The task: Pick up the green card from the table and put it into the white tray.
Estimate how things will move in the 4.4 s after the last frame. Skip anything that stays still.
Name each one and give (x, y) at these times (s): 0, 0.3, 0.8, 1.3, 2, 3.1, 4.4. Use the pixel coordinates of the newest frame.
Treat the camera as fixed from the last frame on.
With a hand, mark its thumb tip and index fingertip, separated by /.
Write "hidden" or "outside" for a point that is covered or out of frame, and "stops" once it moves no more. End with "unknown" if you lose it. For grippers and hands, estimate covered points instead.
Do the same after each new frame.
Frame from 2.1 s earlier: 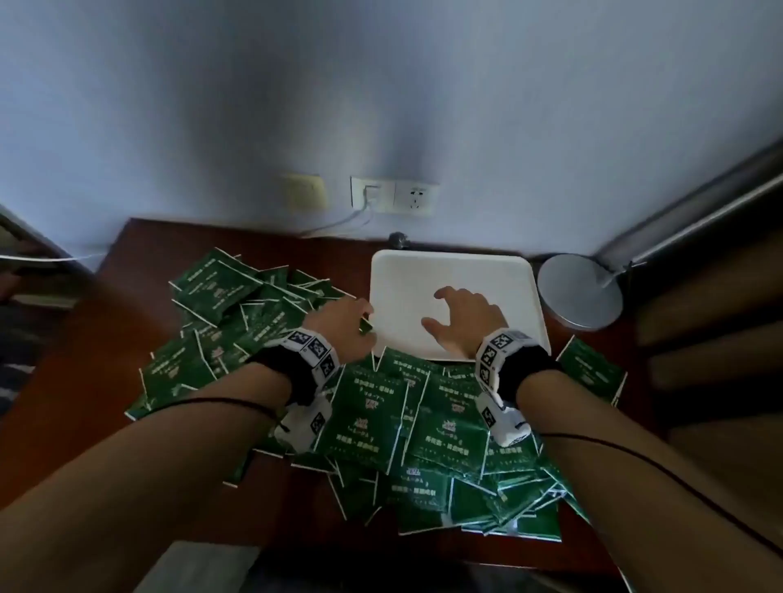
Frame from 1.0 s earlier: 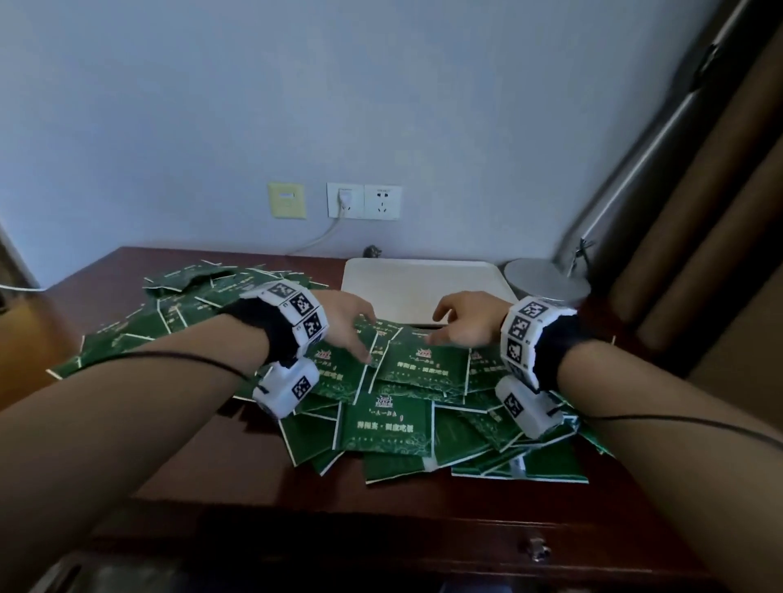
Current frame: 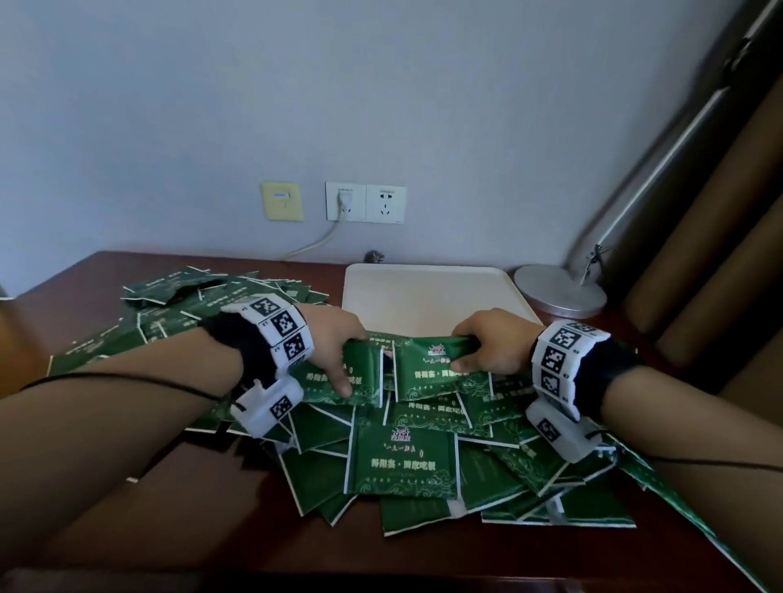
green packet: (345, 373) (342, 316) (369, 278) (385, 287) (384, 272) (376, 273) (376, 273)
green packet: (438, 368) (448, 302) (443, 275) (424, 298) (416, 281) (426, 277) (426, 277)
green packet: hidden (380, 364) (380, 364) (380, 364) (380, 364) (378, 345) (390, 328)
green packet: hidden (495, 384) (495, 384) (495, 384) (495, 384) (493, 378) (468, 334)
left hand: (349, 400)/(360, 364) (364, 317)/(350, 318) (374, 273)/(379, 262) (369, 305)/(381, 283) (361, 285)/(377, 270) (381, 358)/(373, 342) (368, 323)/(371, 313)
right hand: (450, 369)/(465, 364) (461, 300)/(473, 304) (447, 269)/(448, 259) (436, 314)/(424, 292) (431, 284)/(417, 274) (488, 376)/(481, 358) (486, 341)/(477, 326)

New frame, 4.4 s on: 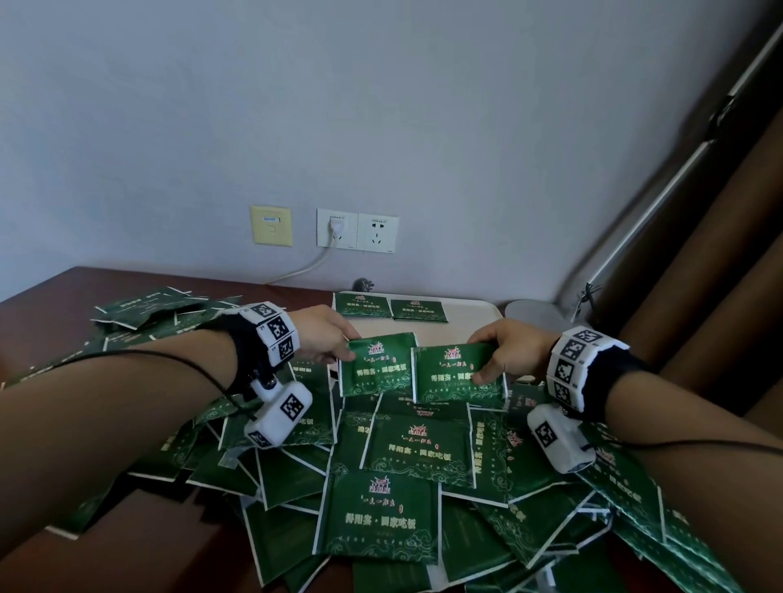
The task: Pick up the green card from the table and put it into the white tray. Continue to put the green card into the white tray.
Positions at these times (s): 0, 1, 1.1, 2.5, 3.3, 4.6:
green packet: (376, 364) (367, 321) (362, 312) (376, 293) (376, 286) (362, 305)
green packet: (456, 373) (420, 333) (412, 329) (415, 315) (413, 305) (418, 307)
green packet: (420, 446) (420, 446) (420, 446) (420, 446) (420, 446) (412, 423)
left hand: (352, 359)/(356, 348) (376, 293)/(371, 295) (374, 289)/(375, 291) (366, 314)/(361, 309) (363, 308)/(363, 299) (404, 433)/(399, 417)
right hand: (476, 383)/(467, 368) (430, 326)/(426, 314) (422, 321)/(421, 313) (422, 320)/(419, 302) (430, 313)/(427, 301) (526, 434)/(535, 413)

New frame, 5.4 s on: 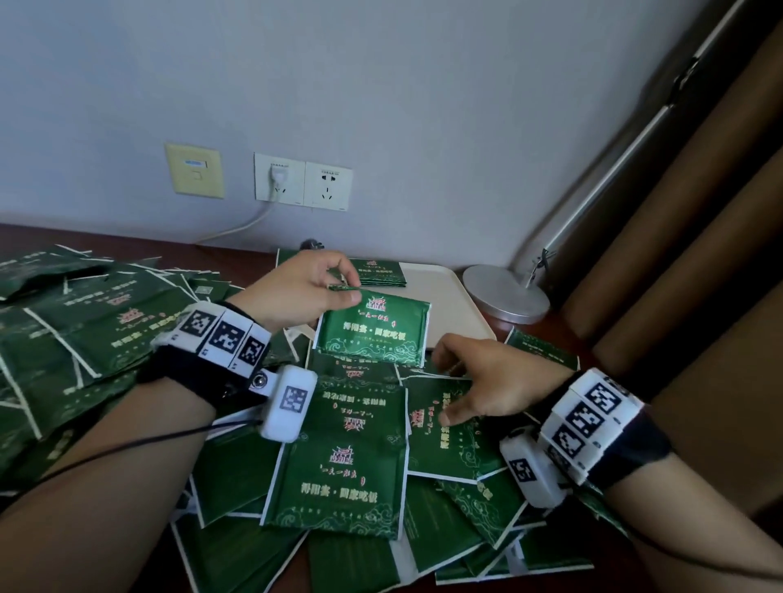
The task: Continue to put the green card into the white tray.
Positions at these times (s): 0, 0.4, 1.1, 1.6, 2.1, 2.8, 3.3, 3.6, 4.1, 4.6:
green packet: (374, 326) (356, 346) (337, 362) (337, 365) (345, 323) (318, 300) (329, 309) (327, 303) (316, 297) (316, 297)
green packet: (442, 428) (450, 412) (435, 408) (452, 360) (456, 357) (391, 299) (390, 306) (371, 300) (382, 300) (382, 300)
left hand: (361, 298)/(357, 291) (333, 343)/(345, 327) (324, 352)/(346, 331) (331, 358)/(338, 354) (334, 332)/(344, 301) (310, 288)/(308, 271) (327, 317)/(334, 291) (316, 314)/(320, 291) (329, 293)/(319, 284) (356, 373)/(345, 351)
right hand: (437, 422)/(432, 368) (459, 375)/(442, 344) (454, 406)/(438, 364) (461, 358)/(463, 325) (463, 324)/(464, 321) (395, 277)/(395, 275) (390, 311)/(389, 289) (382, 317)/(367, 296) (375, 290)/(370, 270) (441, 324)/(443, 313)

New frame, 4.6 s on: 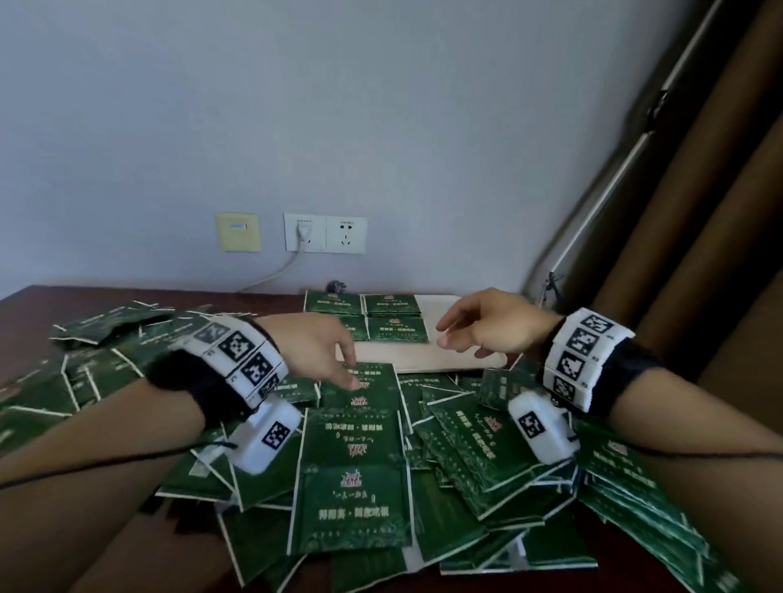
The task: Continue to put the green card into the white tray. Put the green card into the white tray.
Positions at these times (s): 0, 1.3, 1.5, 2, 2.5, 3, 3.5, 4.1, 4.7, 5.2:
green packet: (352, 501) (347, 478) (349, 472) (350, 447) (342, 430) (337, 416) (327, 420) (342, 307) (349, 329) (335, 325)
green packet: (480, 438) (473, 432) (472, 428) (480, 411) (451, 419) (452, 426) (446, 433) (424, 308) (395, 324) (397, 325)
left hand: (364, 387)/(356, 370) (341, 535)/(352, 416) (345, 503)/(351, 427) (333, 432)/(341, 430) (314, 453)/(336, 389) (317, 405)/(324, 394) (316, 432)/(313, 394) (333, 289)/(344, 286) (343, 333)/(329, 315) (335, 322)/(317, 313)
right hand: (437, 342)/(439, 333) (478, 463)/(510, 418) (492, 461)/(506, 420) (524, 412)/(519, 404) (478, 412)/(470, 404) (480, 413)/(479, 408) (476, 420)/(464, 411) (443, 307)/(432, 295) (396, 328)/(413, 323) (411, 325)/(420, 313)

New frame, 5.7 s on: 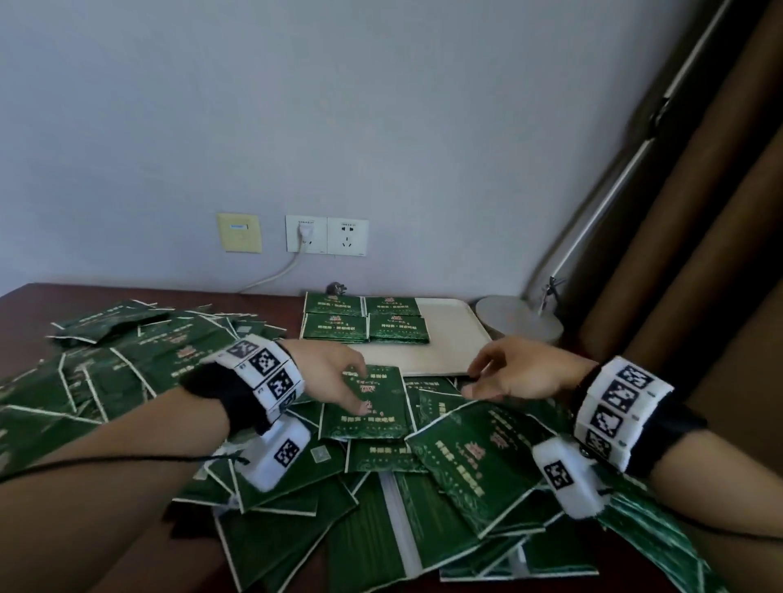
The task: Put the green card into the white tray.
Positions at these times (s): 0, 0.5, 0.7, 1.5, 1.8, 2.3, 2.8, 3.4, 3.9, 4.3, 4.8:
green packet: (365, 403) (369, 405) (367, 407) (349, 422) (346, 436) (338, 401) (328, 318) (337, 288) (341, 303) stops
green packet: (477, 462) (474, 454) (470, 448) (474, 457) (462, 466) (474, 412) (448, 308) (400, 290) (388, 304) stops
left hand: (367, 410)/(367, 374) (364, 443)/(351, 379) (357, 438)/(353, 386) (313, 414)/(344, 380) (322, 435)/(349, 387) (331, 383)/(337, 376) (306, 290)/(316, 284) (329, 269)/(332, 269) (339, 305)/(320, 295) (329, 300)/(313, 287) (379, 412)/(375, 388)
right hand: (458, 396)/(469, 381) (491, 481)/(521, 447) (487, 489)/(519, 447) (519, 474)/(506, 437) (488, 488)/(488, 433) (496, 399)/(493, 394) (473, 305)/(469, 290) (417, 282)/(416, 284) (410, 307)/(417, 304) (429, 293)/(437, 294) (465, 393)/(472, 376)

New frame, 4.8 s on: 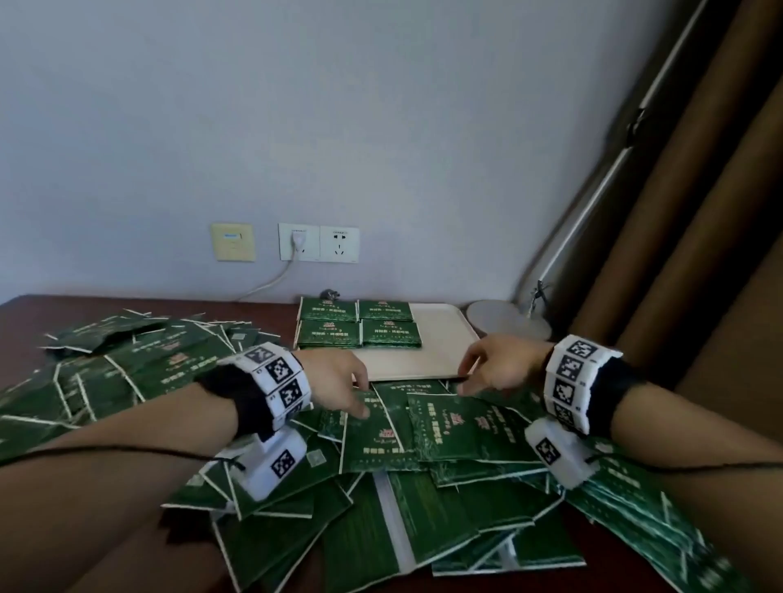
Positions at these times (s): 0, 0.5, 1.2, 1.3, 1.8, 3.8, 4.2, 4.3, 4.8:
green packet: (379, 434) (393, 415) (351, 385) (349, 382) (339, 367) hidden (336, 322) stops
green packet: (459, 425) (445, 425) (444, 424) (445, 420) (438, 342) (387, 311) (386, 315) (381, 315) (380, 312)
left hand: (372, 413)/(368, 390) (382, 470)/(387, 439) (314, 370)/(351, 366) (305, 368)/(342, 358) (317, 343)/(336, 330) unknown
right hand: (454, 393)/(462, 377) (465, 479)/(459, 429) (479, 460)/(466, 437) (481, 449)/(466, 437) (481, 338)/(457, 339) (403, 303)/(400, 294) (390, 307)/(401, 297) (380, 317)/(390, 302) (381, 315)/(391, 300)

